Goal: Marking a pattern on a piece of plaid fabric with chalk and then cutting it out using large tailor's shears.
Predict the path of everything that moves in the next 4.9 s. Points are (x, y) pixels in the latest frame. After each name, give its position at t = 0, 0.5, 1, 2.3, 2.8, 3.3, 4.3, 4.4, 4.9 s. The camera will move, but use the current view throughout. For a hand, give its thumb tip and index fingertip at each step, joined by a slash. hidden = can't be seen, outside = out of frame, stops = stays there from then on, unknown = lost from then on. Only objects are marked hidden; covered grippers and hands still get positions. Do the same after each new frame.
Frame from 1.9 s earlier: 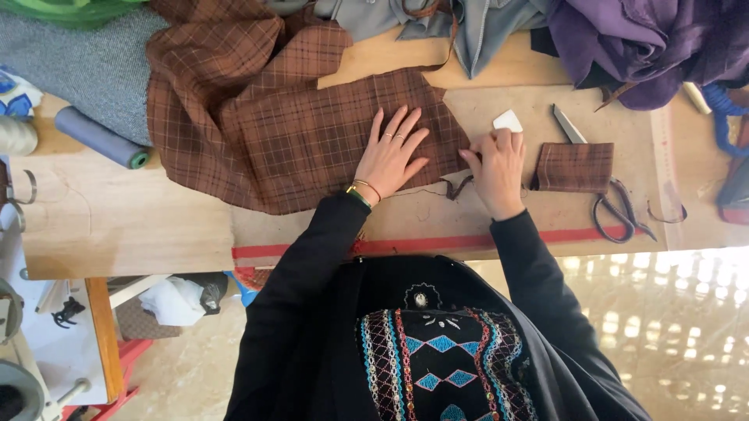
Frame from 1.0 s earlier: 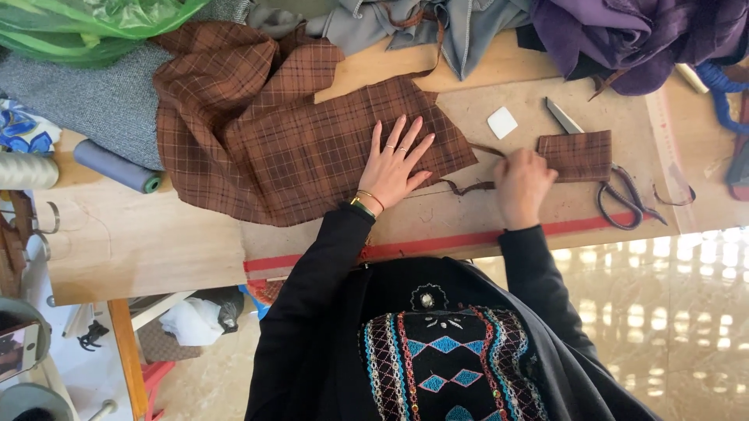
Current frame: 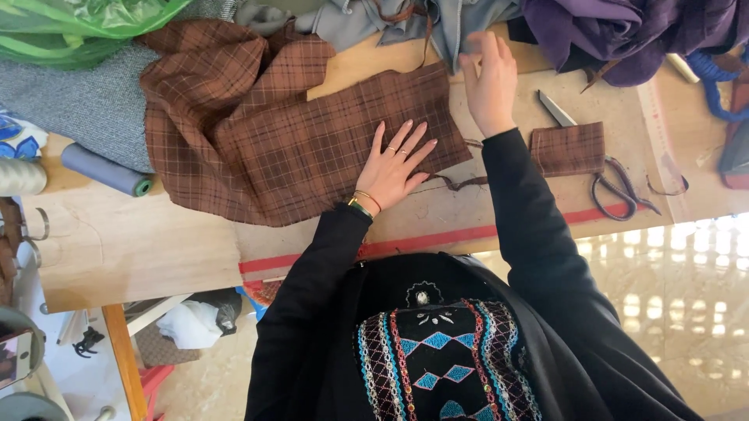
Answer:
small chalk-marked plaid piece: (568, 150) (568, 150) (567, 155) (379, 144) (379, 145) (379, 145) (389, 160) stops
left hand: (430, 176)/(437, 140) (453, 163)/(457, 113) (453, 189)/(457, 153) (317, 171)/(305, 161) (258, 219)/(221, 213) (254, 220)/(247, 229) (326, 190)/(307, 184) (326, 190)/(309, 183) (319, 191)/(310, 176)
right hand: (468, 59)/(469, 52) (500, 180)/(508, 175) (547, 192)/(554, 166) (445, 137)/(452, 119) (457, 145)/(472, 132) (471, 150)/(481, 154) (456, 148)/(460, 131) (456, 147)/(458, 131) (451, 152)/(454, 136)

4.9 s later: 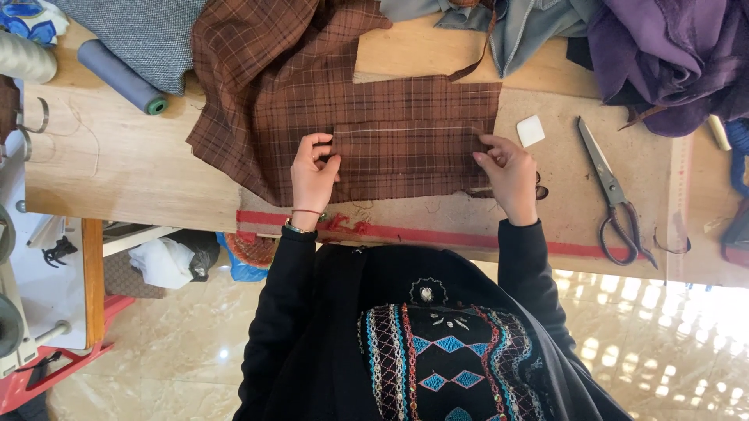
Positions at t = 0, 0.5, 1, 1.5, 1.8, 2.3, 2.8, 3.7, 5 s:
left hand: (334, 159)/(329, 141) (346, 164)/(339, 155) (334, 154)/(332, 154) (327, 144)/(328, 142) (312, 140)/(316, 139) (336, 123)/(325, 121) (332, 125)/(323, 127) (342, 131)/(321, 109) (440, 191)/(448, 182)
right hand: (475, 155)/(482, 140) (477, 165)/(482, 147) (475, 165)/(479, 145) (489, 156)/(494, 130) (517, 148)/(520, 133) (474, 122)/(479, 103) (473, 121)/(484, 101) (476, 206)/(483, 194) (487, 201)/(493, 190)

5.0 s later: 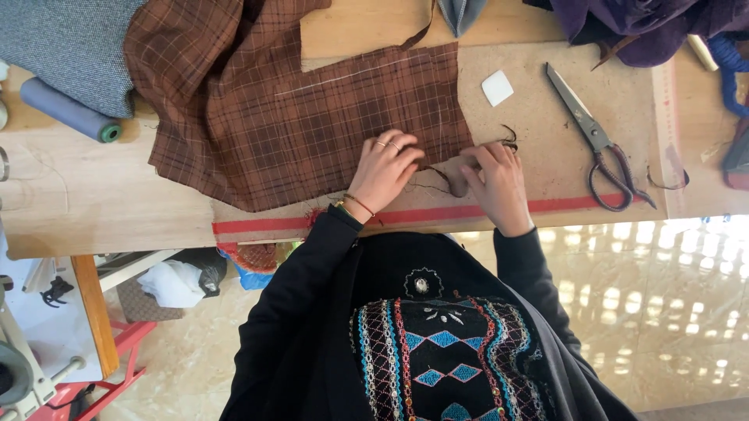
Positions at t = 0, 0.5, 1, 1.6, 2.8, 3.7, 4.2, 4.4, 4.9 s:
left hand: (413, 167)/(420, 157) (411, 163)/(414, 150) (411, 160)/(415, 148) (409, 158)/(412, 145) (307, 167)/(283, 147) (297, 156)/(281, 150) (309, 161)/(291, 142) (359, 158)/(356, 143) (395, 162)/(395, 140)
right hand: (462, 169)/(467, 157) (438, 120)/(452, 115) (450, 115)/(457, 118) (461, 112)/(461, 117) (473, 147)/(476, 144) (456, 155)/(462, 138) (456, 160)/(464, 142) (458, 155)/(467, 140) (445, 144)/(457, 143)

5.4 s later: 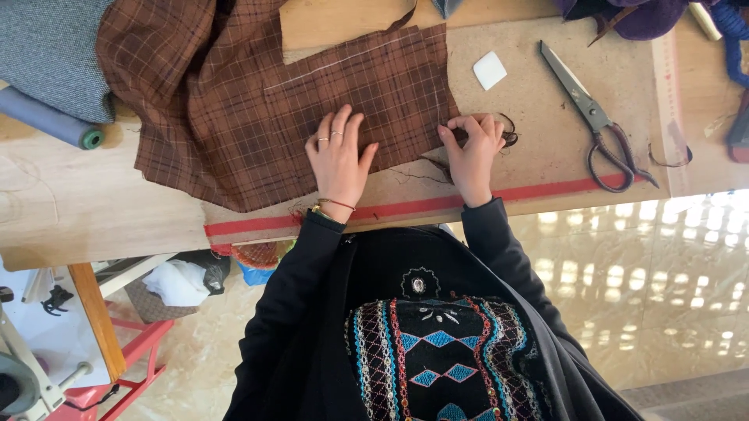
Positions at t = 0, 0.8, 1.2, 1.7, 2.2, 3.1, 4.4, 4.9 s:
left hand: (374, 146)/(361, 118) (320, 154)/(305, 136) (293, 171)/(277, 163) (288, 172)/(276, 170) (301, 165)/(281, 159) (298, 166)/(278, 152) (297, 195)/(303, 177) (279, 177)/(271, 169)
right hand: (441, 127)/(452, 130) (468, 127)/(466, 123) (449, 133)/(455, 134) (447, 138)/(456, 138) (447, 141)/(456, 142) (448, 143)/(457, 144) (449, 128)/(429, 119) (441, 137)/(428, 125)

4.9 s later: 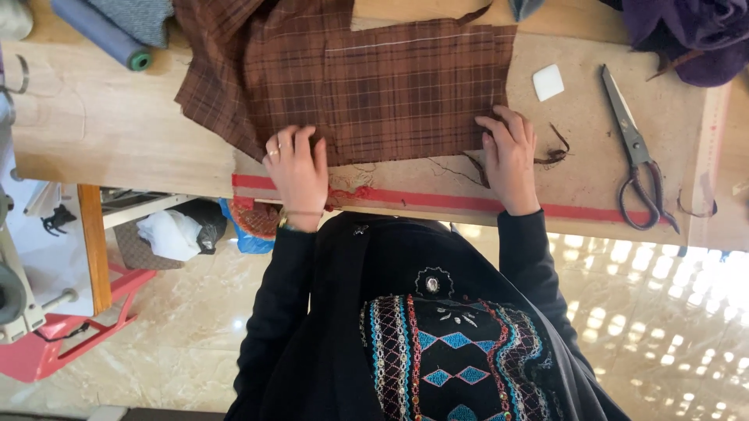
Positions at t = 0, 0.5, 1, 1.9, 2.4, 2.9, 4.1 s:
left hand: (320, 140)/(314, 130) (337, 103)/(319, 95) (455, 123)/(460, 103) (478, 110)/(479, 81) (484, 113)/(491, 83) (465, 55)/(468, 25) (334, 131)/(325, 115)
right hand: (489, 135)/(480, 121) (496, 153)/(493, 138) (508, 161)/(508, 145) (517, 162)/(507, 144) (515, 160)/(505, 144) (515, 160)/(506, 144) (628, 159)/(646, 138)

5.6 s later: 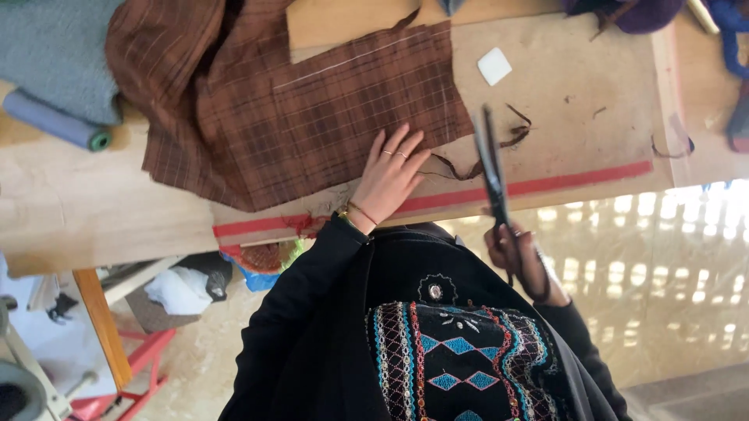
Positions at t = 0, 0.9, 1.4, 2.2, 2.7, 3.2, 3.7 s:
large tailor's shears: (500, 208) (467, 196) (463, 190) (457, 176) (457, 169) (456, 167) (475, 173)
left hand: (422, 177)/(428, 151) (434, 110)/(445, 85) (434, 108)/(443, 86) (433, 109)/(441, 81) (432, 110)/(442, 79) (433, 110)/(441, 79) (434, 110)/(435, 68)
right hand: (527, 226)/(489, 232) (468, 214)/(454, 223) (465, 208)/(449, 215) (460, 191)/(443, 209) (461, 187)/(446, 202) (454, 186)/(445, 194) (482, 187)/(467, 200)

